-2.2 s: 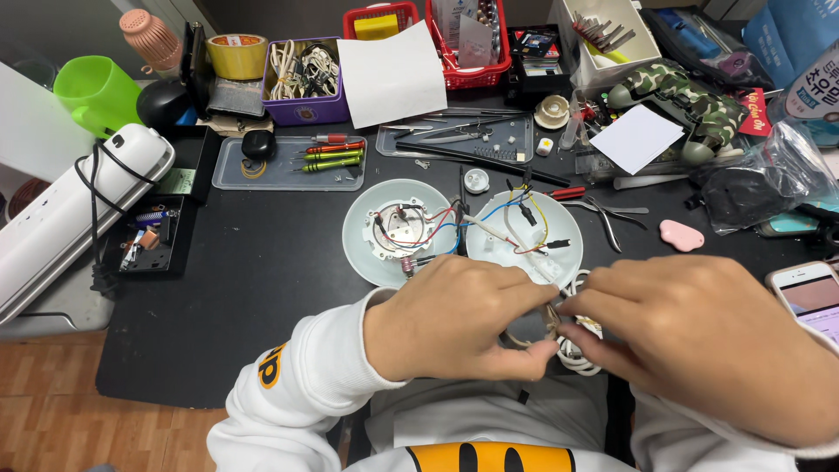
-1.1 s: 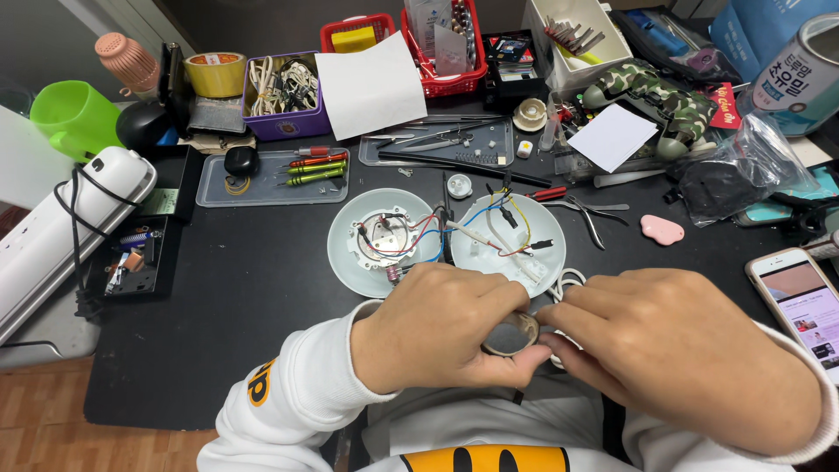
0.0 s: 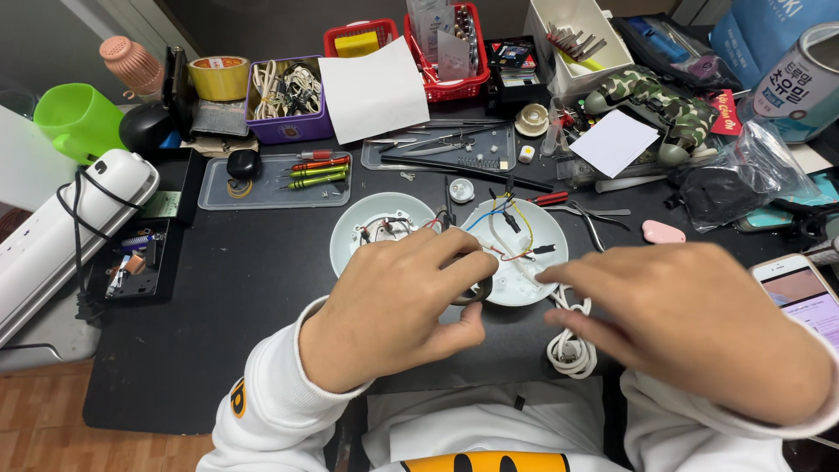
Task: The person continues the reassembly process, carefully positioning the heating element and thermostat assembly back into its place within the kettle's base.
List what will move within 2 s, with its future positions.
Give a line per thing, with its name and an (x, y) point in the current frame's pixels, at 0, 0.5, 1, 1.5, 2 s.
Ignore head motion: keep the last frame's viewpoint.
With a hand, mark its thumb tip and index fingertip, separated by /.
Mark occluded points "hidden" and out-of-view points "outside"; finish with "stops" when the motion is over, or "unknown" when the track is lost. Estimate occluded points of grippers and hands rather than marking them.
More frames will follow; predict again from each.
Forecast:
left hand: (470, 302)/(478, 272) (476, 314)/(476, 295) (496, 343)/(491, 328) (504, 348)/(492, 339) (501, 350)/(488, 338)
right hand: (556, 321)/(550, 280) (674, 126)/(691, 107) (722, 92)/(750, 75) (768, 64)/(793, 44) (680, 73)/(679, 82)

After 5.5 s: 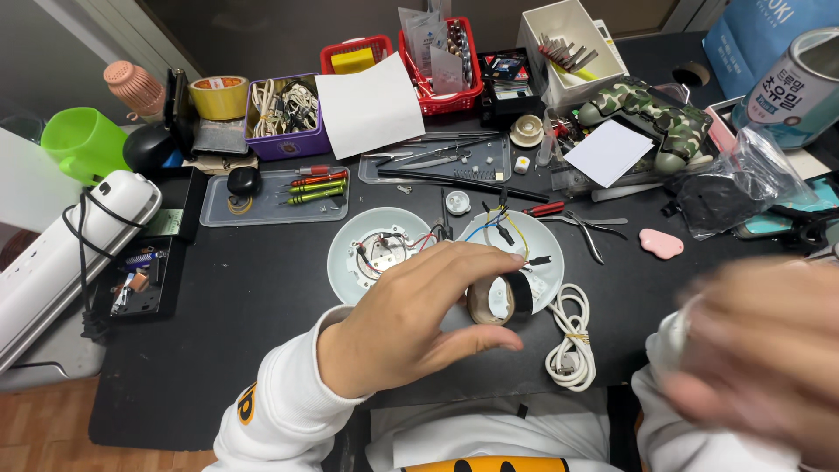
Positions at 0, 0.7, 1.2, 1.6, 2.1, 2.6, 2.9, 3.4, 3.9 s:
black electrical tape roll: (499, 298) (493, 284) (503, 281) (497, 271) (489, 257) (488, 256) (484, 256) (477, 258) (487, 268)
left hand: (520, 350)/(516, 266) (522, 322)/(509, 249) (491, 304)/(507, 246) (490, 296)/(488, 283) (494, 293)/(478, 280) (500, 289)/(481, 280) (506, 294)/(474, 279) (505, 297)/(466, 214) (512, 304)/(486, 237)
right hand: (671, 386)/(704, 332) (522, 289)/(520, 274) (524, 290)/(520, 262) (520, 280)/(523, 265) (522, 283)/(521, 273) (517, 271)/(528, 271) (520, 259)/(530, 268) (506, 274)/(521, 266) (519, 273)/(529, 276)

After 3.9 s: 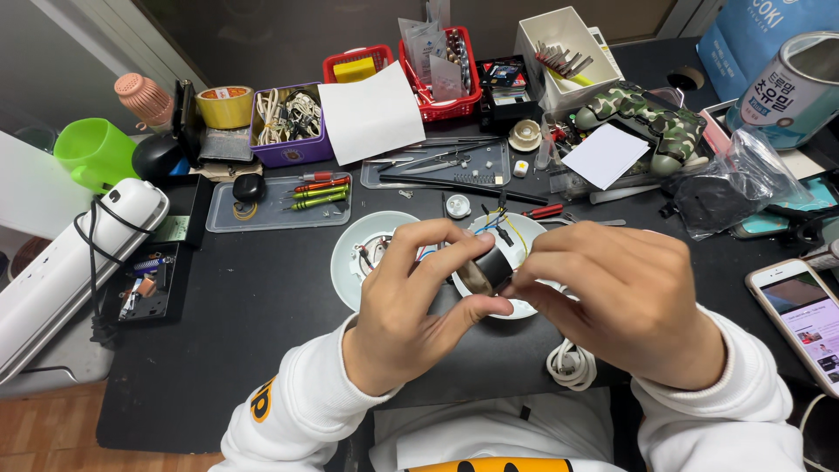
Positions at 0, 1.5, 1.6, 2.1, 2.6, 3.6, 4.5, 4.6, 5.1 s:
black electrical tape roll: (484, 269) (478, 266) (479, 266) (483, 268) (465, 277) (462, 273) (476, 286) (474, 285) (455, 271)
left hand: (508, 304)/(482, 238) (510, 299)/(479, 237) (510, 299)/(482, 237) (515, 301)/(487, 242) (505, 309)/(469, 262) (469, 276)/(477, 273) (485, 298)/(486, 291) (483, 297)/(481, 290) (454, 278)/(466, 274)
right hand: (515, 273)/(525, 276) (515, 261)/(513, 266) (520, 256)/(516, 268) (541, 244)/(517, 269) (504, 267)/(518, 263) (492, 275)/(500, 276) (518, 274)/(523, 281) (524, 266)/(527, 272) (477, 295)/(494, 282)

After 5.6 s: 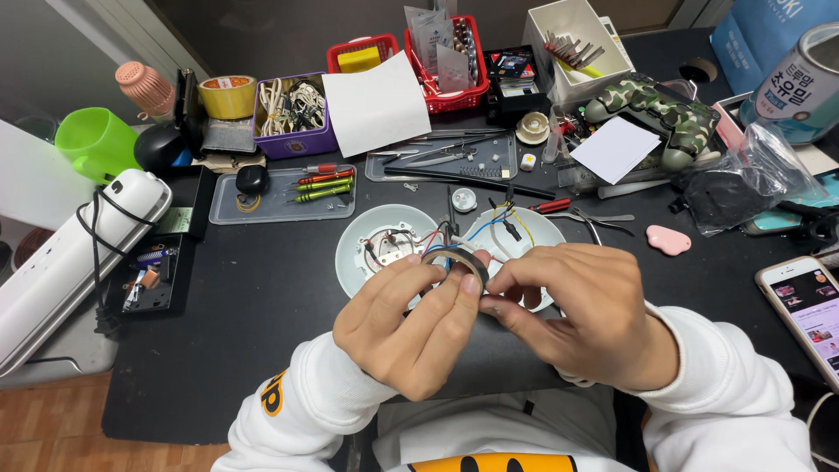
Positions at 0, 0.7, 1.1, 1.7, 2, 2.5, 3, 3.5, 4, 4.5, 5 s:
black electrical tape roll: (455, 274) (462, 282) (470, 278) (473, 281) (477, 282) (484, 285) (483, 288) (470, 270) (477, 277) (482, 279) (475, 276)
left hand: (464, 295)/(471, 281) (463, 306)/(471, 298) (483, 301)/(485, 290) (487, 309)/(491, 298) (496, 303)/(492, 304) (503, 296)/(494, 310) (496, 293)/(485, 300) (482, 276)/(486, 280) (494, 288)/(495, 284) (498, 291)/(497, 287) (488, 277)/(484, 286)
right hand: (484, 297)/(501, 290) (485, 316)/(501, 287) (510, 285)/(515, 283) (508, 286)/(497, 281) (519, 294)/(492, 282) (533, 293)/(501, 287) (529, 279)/(493, 263) (502, 269)/(506, 270) (515, 269)/(520, 278) (519, 272)/(525, 280) (524, 270)/(529, 255)

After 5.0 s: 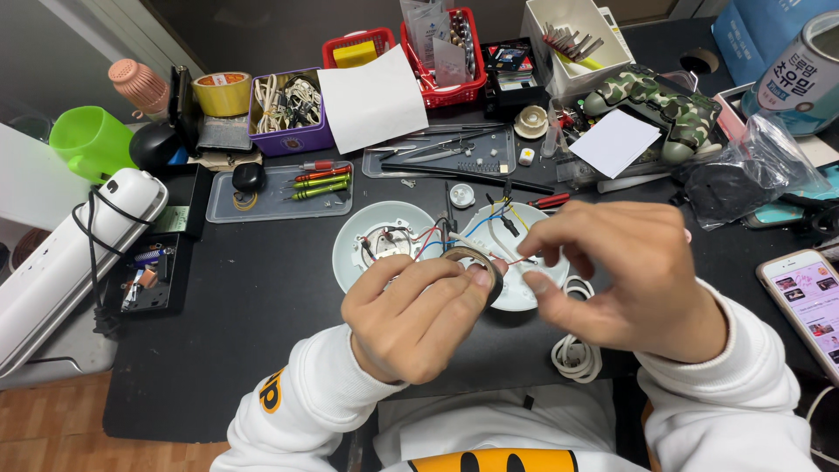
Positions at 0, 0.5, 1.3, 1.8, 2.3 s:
right hand: (522, 267)/(527, 252) (506, 274)/(510, 275) (522, 257)/(528, 263) (504, 271)/(505, 263) (506, 248)/(513, 234)

